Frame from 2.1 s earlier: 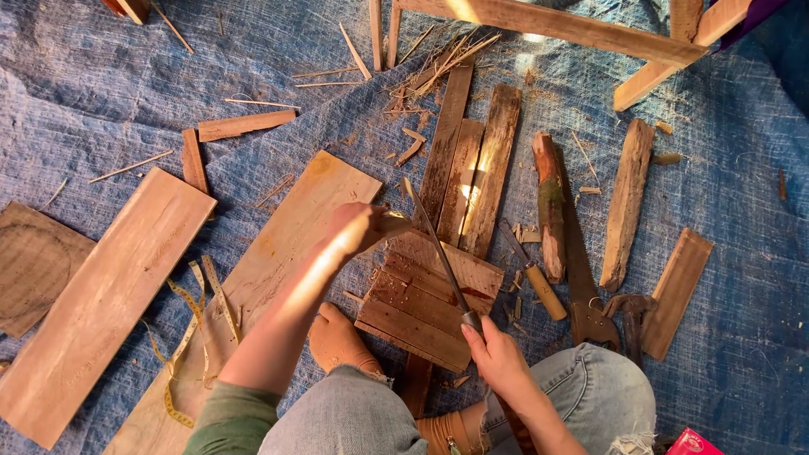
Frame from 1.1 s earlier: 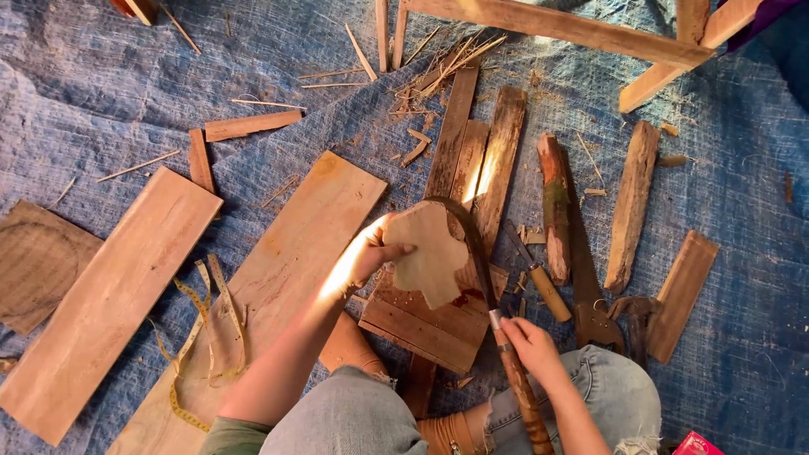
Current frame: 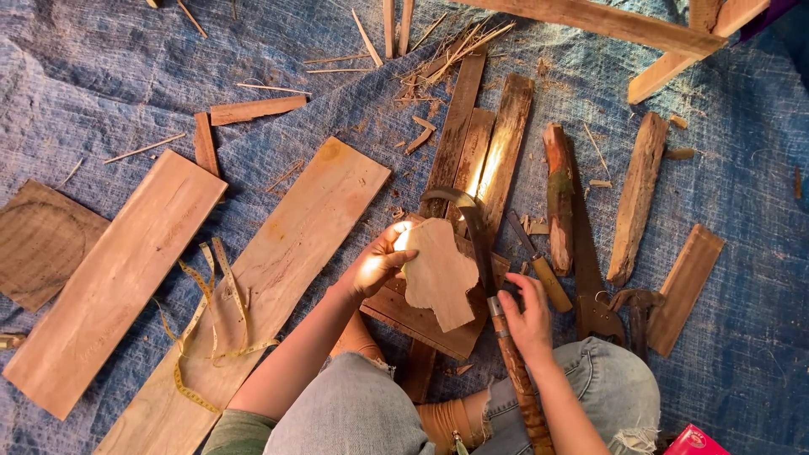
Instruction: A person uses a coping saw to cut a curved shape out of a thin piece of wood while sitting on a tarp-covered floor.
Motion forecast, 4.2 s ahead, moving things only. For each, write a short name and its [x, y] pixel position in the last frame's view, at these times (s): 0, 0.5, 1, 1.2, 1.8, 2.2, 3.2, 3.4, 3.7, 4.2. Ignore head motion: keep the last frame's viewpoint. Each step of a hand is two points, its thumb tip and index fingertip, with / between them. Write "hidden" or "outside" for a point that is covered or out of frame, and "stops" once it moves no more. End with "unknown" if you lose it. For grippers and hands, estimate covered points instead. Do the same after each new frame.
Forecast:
thin curved wooden cutout: [439, 270] [438, 269] [422, 276] [414, 286] [413, 279] [427, 270] [378, 231] [374, 232] [384, 232] [391, 225]
hooked billhook knife with long wooden handle: [496, 310] [489, 295] [489, 295] [489, 295] [489, 295] [489, 295] [494, 310] [491, 308] [487, 301] [464, 300]
left hand: [420, 250]/[418, 220] [417, 256]/[421, 225] [398, 235]/[427, 246] [419, 261]/[442, 248] [424, 264]/[414, 255] [420, 279]/[425, 265] [378, 240]/[408, 225] [376, 242]/[402, 225] [378, 237]/[389, 227] [380, 225]/[381, 221]
right hand: [498, 292]/[505, 276] [456, 285]/[454, 271] [444, 288]/[436, 277] [431, 292]/[421, 280] [441, 286]/[433, 264] [456, 275]/[456, 254] [487, 296]/[482, 298] [483, 298]/[477, 297] [476, 316]/[485, 288] [453, 313]/[465, 290]

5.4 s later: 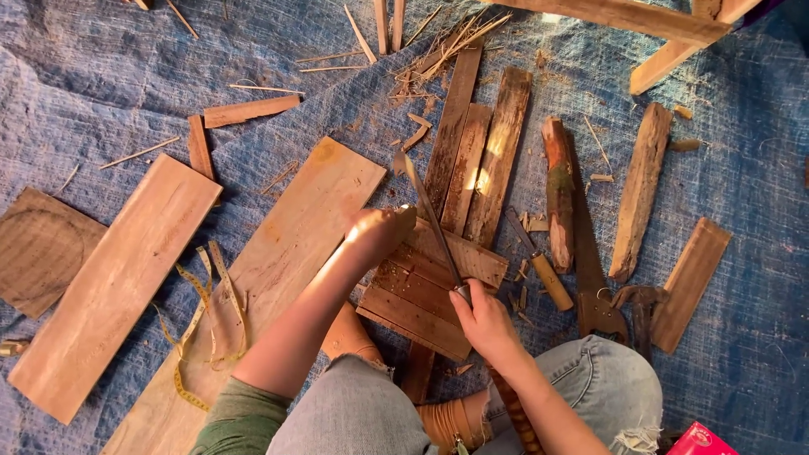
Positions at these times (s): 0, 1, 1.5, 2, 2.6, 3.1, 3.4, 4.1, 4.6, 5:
left hand: [387, 230]/[389, 217] [403, 226]/[404, 225] [409, 228]/[400, 220] [400, 228]/[394, 222] [401, 244]/[385, 231] [405, 221]/[401, 215] [406, 221]/[399, 218] stops
right hand: [454, 293]/[467, 287] [452, 298]/[465, 292] [460, 291]/[473, 287] [459, 297]/[470, 297] [451, 306]/[465, 297] [466, 296]/[480, 294] [450, 297]/[466, 289] [459, 296]/[475, 293] [454, 299]/[470, 300] [455, 302]/[470, 305]

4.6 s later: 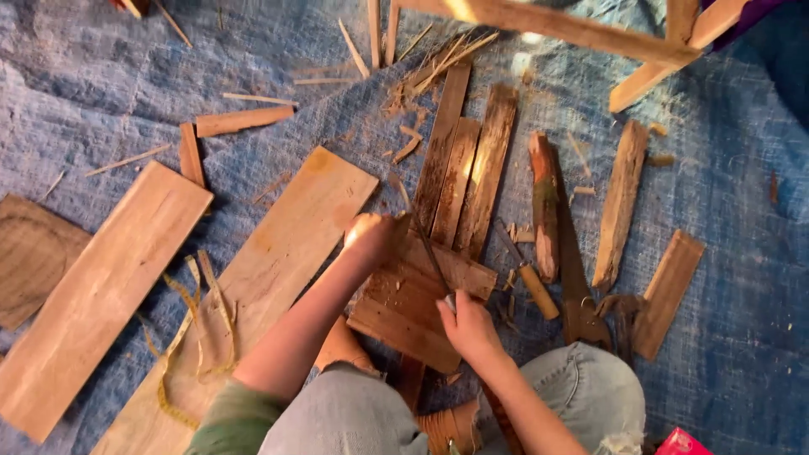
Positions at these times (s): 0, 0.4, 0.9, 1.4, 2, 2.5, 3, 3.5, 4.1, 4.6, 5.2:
thin curved wooden cutout: [394, 230] [394, 230] [395, 231] [394, 229] [398, 227] [399, 236] [398, 231] [399, 237] [406, 227] [413, 227] [387, 257]
hooked billhook knife with long wooden handle: [450, 302] [451, 303] [453, 305] [457, 299] [474, 303] [472, 313] [458, 308] [471, 315] [489, 309] [472, 252] [472, 252]
left hand: [397, 232]/[389, 229] [394, 231]/[388, 232] [392, 234]/[389, 232] [393, 231]/[388, 231] [398, 229]/[391, 233] [399, 235]/[396, 234] [403, 233]/[392, 243] [396, 263]/[394, 244] [408, 245]/[435, 228] [430, 265]/[439, 229] [401, 248]/[386, 236]
right hand: [442, 305]/[457, 305] [442, 307]/[457, 310] [443, 311]/[459, 314] [450, 308]/[465, 310] [459, 309]/[475, 303] [458, 316]/[475, 303] [456, 318]/[472, 315] [460, 320]/[474, 310] [480, 309]/[492, 296] [437, 260]/[437, 254] [485, 281]/[492, 269]

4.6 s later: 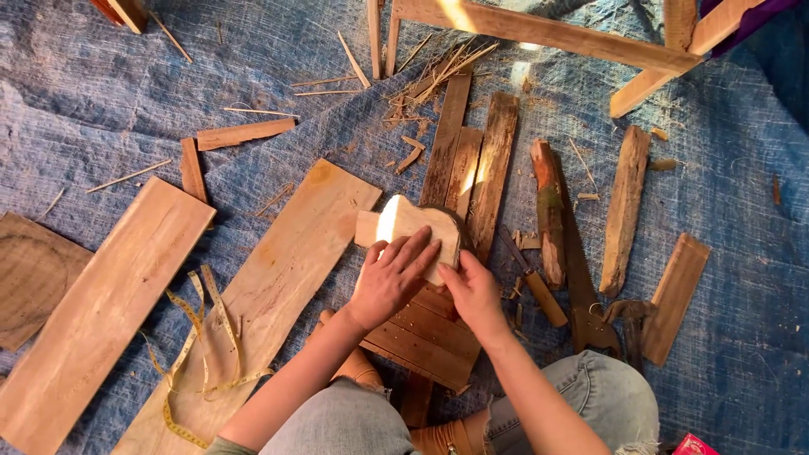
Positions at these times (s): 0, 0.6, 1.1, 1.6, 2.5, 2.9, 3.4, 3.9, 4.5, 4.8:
thin curved wooden cutout: [411, 235] [386, 266] [387, 248] [369, 249] [357, 232] [369, 240] [379, 233] [380, 234] [386, 226] [384, 224]
hooked billhook knife with long wooden handle: [471, 259] [471, 259] [480, 320] [464, 330] [461, 324] [467, 328] [464, 326] [467, 326] [462, 322] [463, 319]
left hand: [429, 274]/[438, 237] [399, 257]/[384, 245] [378, 238]/[386, 241] [396, 257]/[384, 255] [387, 225]/[377, 247] [371, 241]/[373, 239] [372, 236]/[376, 247] [378, 237]/[378, 238] [380, 225]/[379, 234] [384, 236]/[376, 233]
right hand: [435, 268]/[435, 262] [485, 287]/[491, 274] [475, 344]/[470, 321] [460, 349]/[468, 343] [461, 343]/[467, 345] [467, 342]/[470, 347] [465, 343]/[466, 349] [467, 341]/[471, 346] [462, 341]/[465, 341] [466, 334]/[467, 349]

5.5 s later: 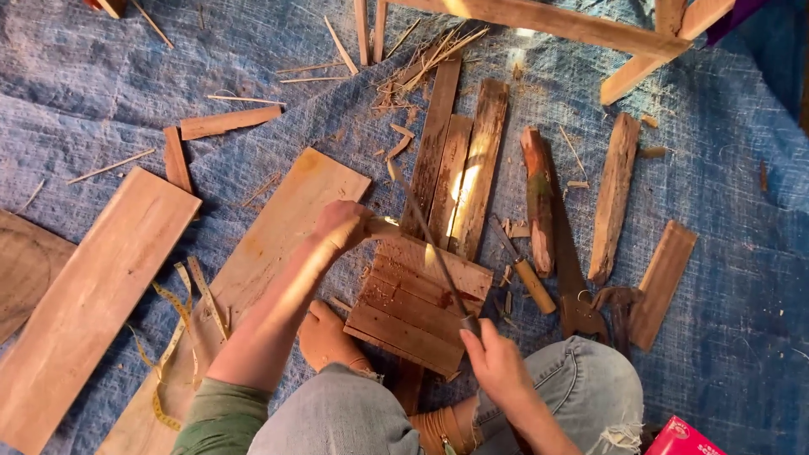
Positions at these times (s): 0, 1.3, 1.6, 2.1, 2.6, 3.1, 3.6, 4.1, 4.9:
thin curved wooden cutout: [377, 226] [379, 228] [378, 221] [380, 218] [376, 221] [338, 237] [330, 238] [318, 237] [328, 225]
hooked billhook knife with long wooden handle: [468, 321] [459, 318] [456, 319] [456, 314] [454, 315] [480, 318] [530, 293] [530, 304] [530, 304]
square slatted wooden work block: [417, 305] [417, 305] [417, 305] [417, 305] [417, 305] [417, 305] [417, 305] [413, 303] [428, 273]
left hand: [378, 227]/[369, 229] [368, 228]/[364, 226] [375, 230]/[369, 227] [376, 229]/[372, 224] [365, 228]/[364, 226] [342, 236]/[331, 232] [338, 241]/[325, 233] [325, 241]/[309, 236] [335, 232]/[323, 230]
right hand: [463, 333]/[469, 337] [462, 325]/[460, 342] [455, 337]/[461, 341] [455, 334]/[462, 339] [458, 333]/[465, 338] [487, 326]/[479, 342] [486, 292]/[504, 264] [448, 282]/[464, 272] [461, 299]/[468, 261]

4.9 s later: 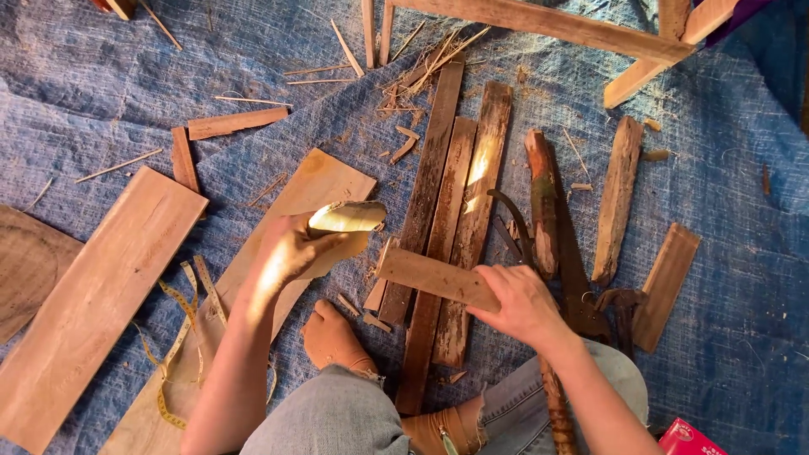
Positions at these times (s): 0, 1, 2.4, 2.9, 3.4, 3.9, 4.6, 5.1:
thin curved wooden cutout: [338, 233] [345, 246] [331, 247] [392, 238] [414, 223] [391, 223] [390, 225] [388, 216]
hooked billhook knife with long wooden handle: [538, 316] [538, 316] [538, 316] [534, 316] [491, 307] [472, 310] [463, 313] [461, 303]
square slatted wooden work block: [437, 281] [442, 261] [430, 272] [439, 273] stops
left hand: [344, 239]/[332, 237] [347, 254]/[338, 241] [333, 256]/[322, 243] [410, 236]/[379, 245] [403, 229]/[407, 222] [393, 223]/[378, 227] [398, 224]/[373, 226] [401, 223]/[372, 231]
right hand: [467, 306]/[474, 268] [467, 285]/[496, 285] [438, 242]/[444, 218] [527, 330]/[518, 324] [483, 340]/[490, 311] [467, 326]/[468, 335] [460, 323]/[466, 336] [461, 324]/[458, 334]

